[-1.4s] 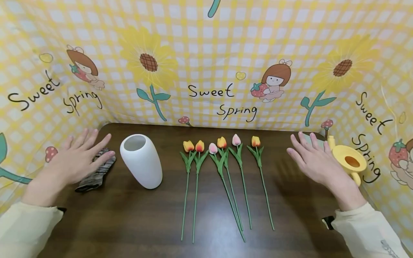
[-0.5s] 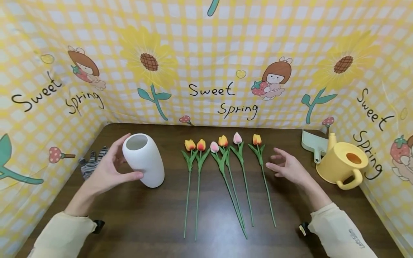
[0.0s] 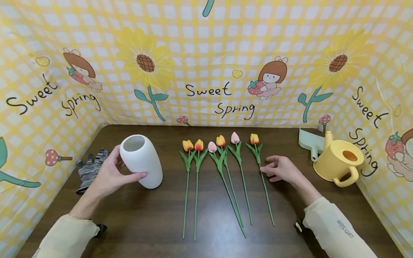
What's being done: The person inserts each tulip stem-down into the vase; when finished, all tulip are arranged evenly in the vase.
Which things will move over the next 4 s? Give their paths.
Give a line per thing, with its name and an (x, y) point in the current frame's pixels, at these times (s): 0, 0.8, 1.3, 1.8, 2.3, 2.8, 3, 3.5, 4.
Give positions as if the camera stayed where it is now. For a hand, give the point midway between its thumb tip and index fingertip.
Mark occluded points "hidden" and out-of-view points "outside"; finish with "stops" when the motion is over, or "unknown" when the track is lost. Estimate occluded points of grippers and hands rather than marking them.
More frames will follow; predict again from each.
yellow-orange tulip: (263, 175) (262, 174) (263, 174) (265, 176) (265, 177) (266, 176) (267, 175) (266, 163) (268, 151)
right hand: (255, 165) (251, 169) (252, 168) (255, 169) (255, 170) (255, 169) (256, 167) (258, 159) (258, 153)

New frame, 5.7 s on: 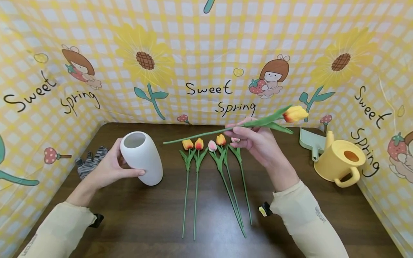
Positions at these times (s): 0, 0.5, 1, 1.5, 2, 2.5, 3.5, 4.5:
yellow-orange tulip: (237, 128) (210, 117) (190, 113) (174, 115) (160, 115) (149, 110) (127, 121) (122, 129)
right hand: (227, 128) (197, 120) (178, 117) (164, 118) (150, 119) (139, 117) (125, 128) (121, 134)

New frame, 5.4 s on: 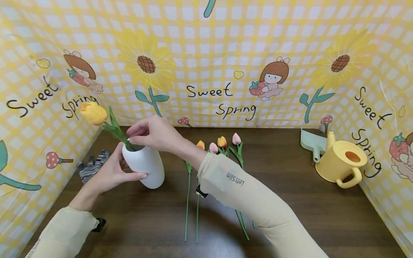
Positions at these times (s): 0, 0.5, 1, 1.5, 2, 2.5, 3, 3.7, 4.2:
right hand: (123, 137) (148, 128) (202, 141) (236, 159) (243, 166) (240, 169) (237, 173) (235, 175) (234, 176)

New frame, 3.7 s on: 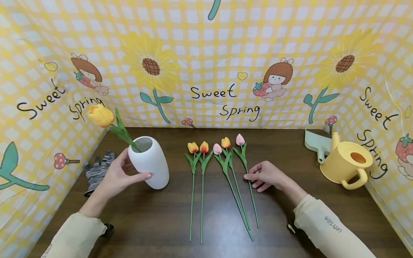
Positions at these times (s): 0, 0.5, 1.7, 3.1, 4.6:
pink tulip: (248, 177) (248, 177) (249, 177) (265, 166) (262, 142)
right hand: (239, 175) (238, 177) (240, 176) (254, 161) (248, 145)

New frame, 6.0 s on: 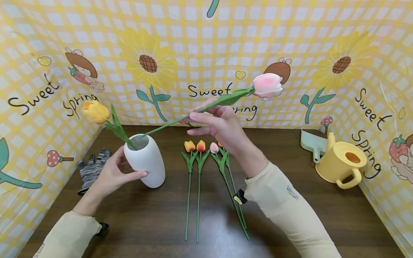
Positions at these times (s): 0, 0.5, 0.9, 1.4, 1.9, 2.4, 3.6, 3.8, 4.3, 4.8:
pink tulip: (199, 112) (192, 112) (182, 115) (173, 120) (161, 121) (151, 116) (134, 121) (133, 123) (133, 127) (134, 132)
right hand: (187, 114) (180, 115) (172, 117) (163, 122) (151, 126) (143, 121) (130, 125) (129, 126) (128, 129) (128, 131)

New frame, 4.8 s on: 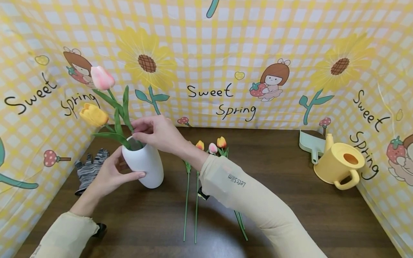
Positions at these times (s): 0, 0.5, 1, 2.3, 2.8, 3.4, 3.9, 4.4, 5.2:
pink tulip: (132, 132) (133, 142) stops
right hand: (126, 131) (126, 131) (129, 127) (194, 130) (218, 150) (226, 160) (225, 164) (221, 169) (221, 172)

